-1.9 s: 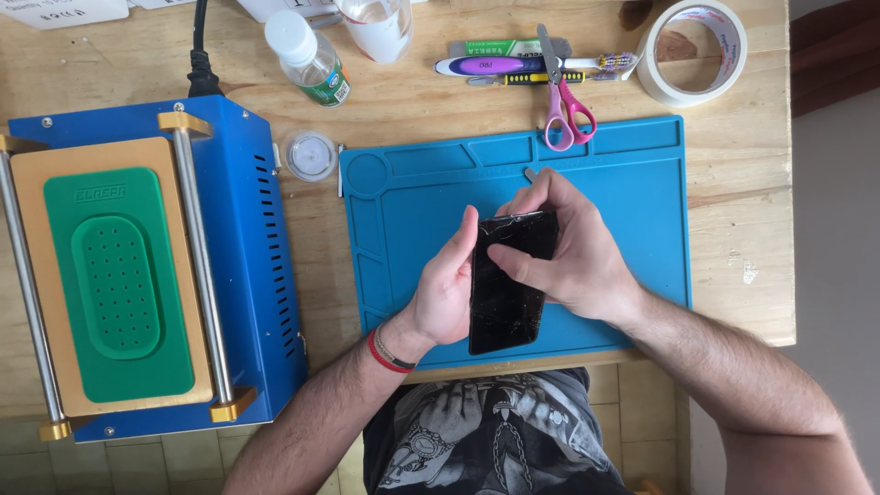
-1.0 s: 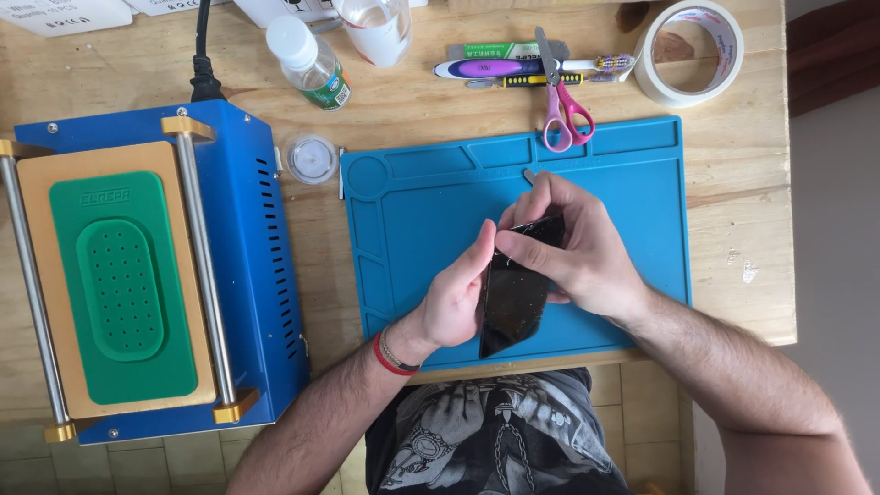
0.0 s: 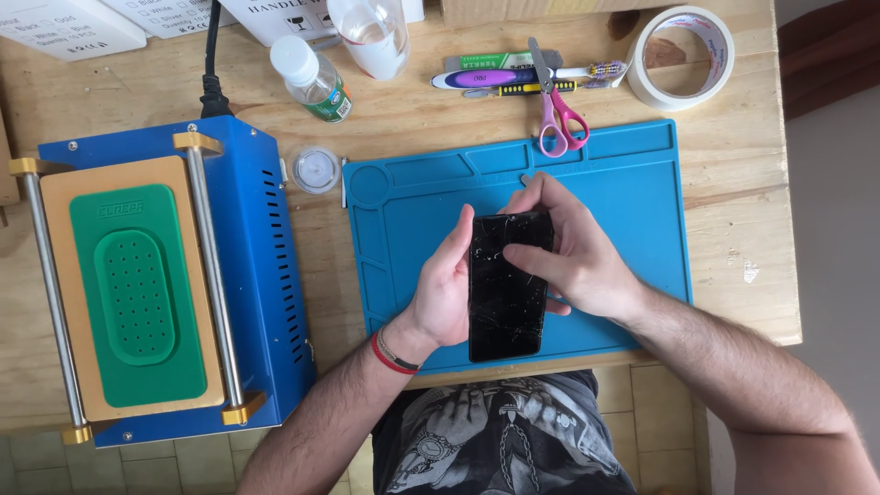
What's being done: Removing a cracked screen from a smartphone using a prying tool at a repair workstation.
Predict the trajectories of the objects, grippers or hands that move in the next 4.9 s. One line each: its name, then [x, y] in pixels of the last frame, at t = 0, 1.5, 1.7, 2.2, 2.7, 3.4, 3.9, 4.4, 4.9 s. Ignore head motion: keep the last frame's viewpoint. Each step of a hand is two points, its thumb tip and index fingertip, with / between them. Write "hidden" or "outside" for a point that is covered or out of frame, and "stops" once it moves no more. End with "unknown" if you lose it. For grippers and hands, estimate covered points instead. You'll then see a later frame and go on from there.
black smartphone with cracked screen: [509, 287] [503, 291] [502, 289] [496, 293] [506, 297] [512, 297] [517, 297] [486, 265] [469, 265]
left hand: [469, 220]/[540, 225] [463, 228]/[532, 226] [462, 223]/[524, 215] [468, 223]/[549, 231] [470, 230]/[528, 232] [484, 233]/[555, 235] [488, 226]/[556, 224] [421, 198]/[502, 195] [409, 190]/[502, 192]
right hand: [502, 248]/[509, 223] [516, 239]/[504, 231] [504, 250]/[499, 230] [499, 276]/[503, 240] [493, 279]/[506, 246] [483, 275]/[495, 232] [487, 278]/[485, 211] [494, 312]/[484, 196] [508, 373]/[449, 283]

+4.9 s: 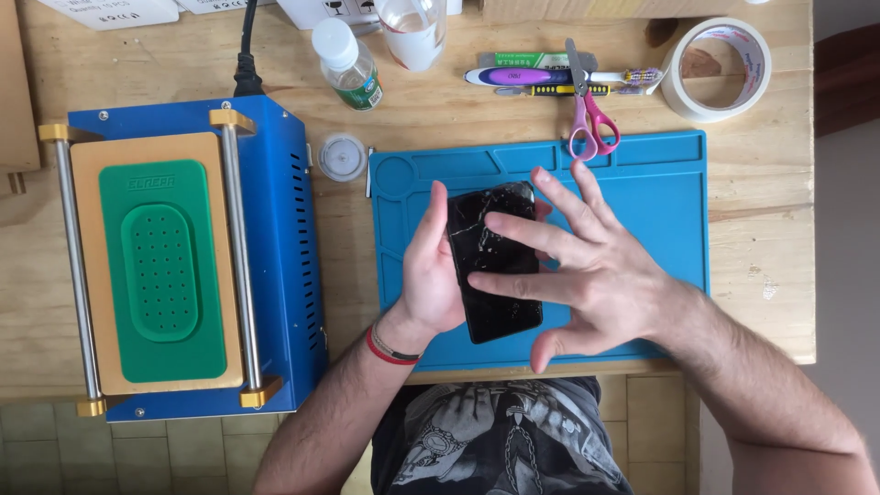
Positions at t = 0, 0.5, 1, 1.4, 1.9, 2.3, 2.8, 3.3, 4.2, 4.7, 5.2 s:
black smartphone with cracked screen: [496, 264] [512, 281] [513, 283] [510, 278] [517, 280] [505, 267] [508, 272] [504, 270] [519, 284] stops
left hand: [441, 184]/[535, 192] [469, 195]/[549, 202] [471, 196]/[560, 224] [466, 194]/[558, 211] [472, 194]/[566, 212] [454, 185]/[546, 201] [462, 190]/[546, 200] [456, 184]/[545, 200] [484, 201]/[554, 216] [473, 208]/[478, 194] [484, 202]/[558, 226]
right hand: [531, 375]/[476, 281] [524, 356]/[475, 261] [533, 316]/[481, 240] [520, 371]/[479, 280] [534, 325]/[481, 232] [535, 354]/[486, 264] [542, 353]/[485, 253] [512, 357]/[474, 268] [511, 250]/[505, 261] [520, 251]/[511, 263] [506, 261]/[507, 264]

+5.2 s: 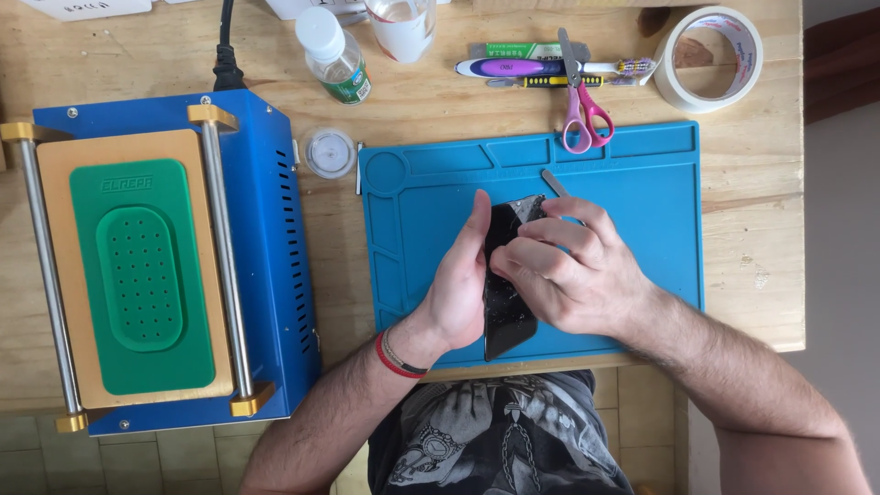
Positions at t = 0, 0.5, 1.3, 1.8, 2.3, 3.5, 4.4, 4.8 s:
black smartphone with cracked screen: [513, 278] [506, 267] [510, 274] [512, 274] [480, 242] [508, 185] [525, 194] [529, 199]
left hand: [479, 196]/[555, 220] [457, 186]/[515, 219] [456, 186]/[548, 209] [453, 195]/[545, 207] [372, 199]/[503, 173] [535, 262]/[535, 259] [535, 267]/[533, 264] [536, 273]/[532, 268]
right hand: [503, 256]/[504, 259] [494, 278]/[512, 266] [491, 333]/[482, 271] [516, 334]/[490, 218] [539, 249]/[559, 172] [540, 244]/[522, 205] [524, 227]/[524, 213] [559, 177]/[533, 213]

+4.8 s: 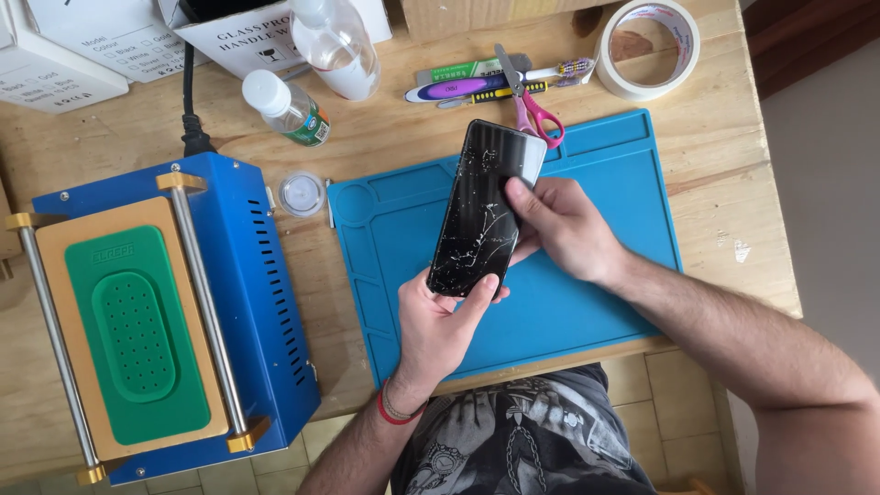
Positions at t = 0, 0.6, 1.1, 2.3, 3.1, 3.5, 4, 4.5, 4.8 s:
black smartphone with cracked screen: [484, 210] [477, 207] [485, 209] [519, 240] [524, 239] [526, 231] [511, 229] [510, 225] [501, 214]
left hand: [500, 280]/[497, 275] [495, 275]/[492, 269] [501, 278]/[500, 274] [522, 289]/[483, 234] [480, 276]/[474, 234] [464, 272]/[470, 249] [472, 272]/[468, 257] [460, 273]/[448, 260] [424, 264]/[449, 255]
right hand: [508, 185]/[495, 222] [502, 203]/[496, 211] [482, 261]/[494, 175] [517, 229]/[515, 193] [519, 231]/[511, 196] [527, 226]/[521, 191] [517, 231]/[516, 207] [519, 222]/[522, 203] [515, 204]/[523, 185]

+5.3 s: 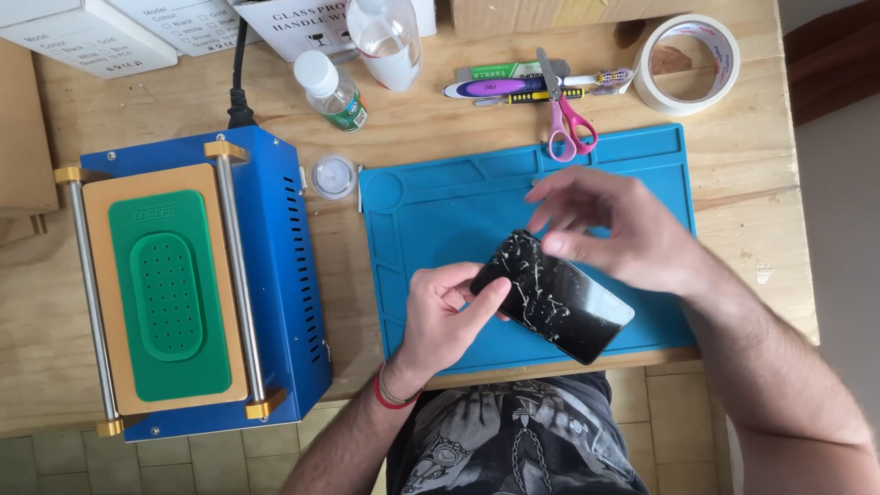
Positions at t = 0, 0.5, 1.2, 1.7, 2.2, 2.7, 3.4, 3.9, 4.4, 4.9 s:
right hand: [540, 248]/[531, 198] [512, 262]/[513, 248] [550, 198]/[549, 202] [545, 197]/[531, 194] [548, 205]/[526, 203] [514, 261]/[506, 236] [533, 247]/[507, 244] [529, 251]/[502, 247] [550, 267]/[509, 238] [534, 258]/[511, 249]

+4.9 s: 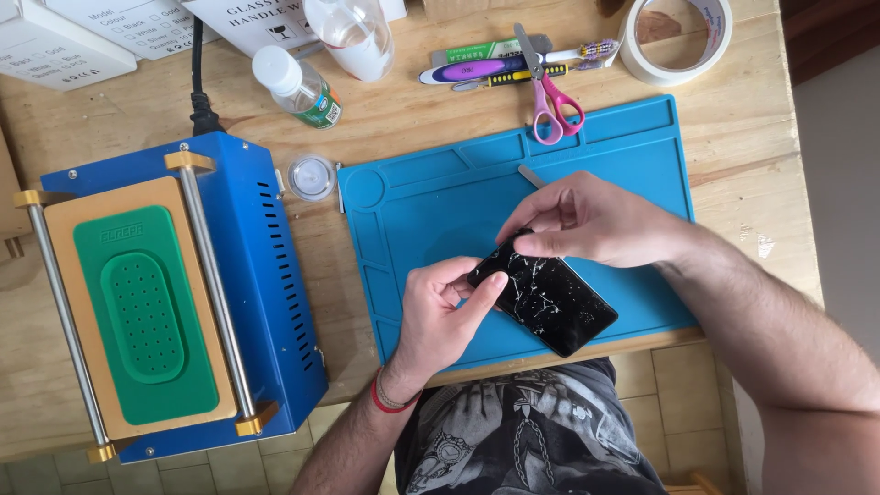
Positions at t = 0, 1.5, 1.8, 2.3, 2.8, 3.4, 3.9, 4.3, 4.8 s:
black smartphone with cracked screen: [542, 292] [505, 272] [503, 269] [514, 274] [500, 265] [493, 259] [482, 252] [488, 256] [485, 258]
left hand: [492, 280]/[496, 277] [486, 223]/[484, 228] [478, 219]/[476, 223] [489, 223]/[487, 232] [459, 221]/[458, 229] [443, 226]/[444, 234] stops
right hand: [523, 249]/[499, 240] [506, 233]/[503, 217] [501, 245]/[492, 215] [505, 225]/[504, 210] [499, 244]/[490, 205] [514, 230]/[493, 191] [508, 242]/[481, 187] [505, 243]/[481, 188] [497, 245]/[479, 197]

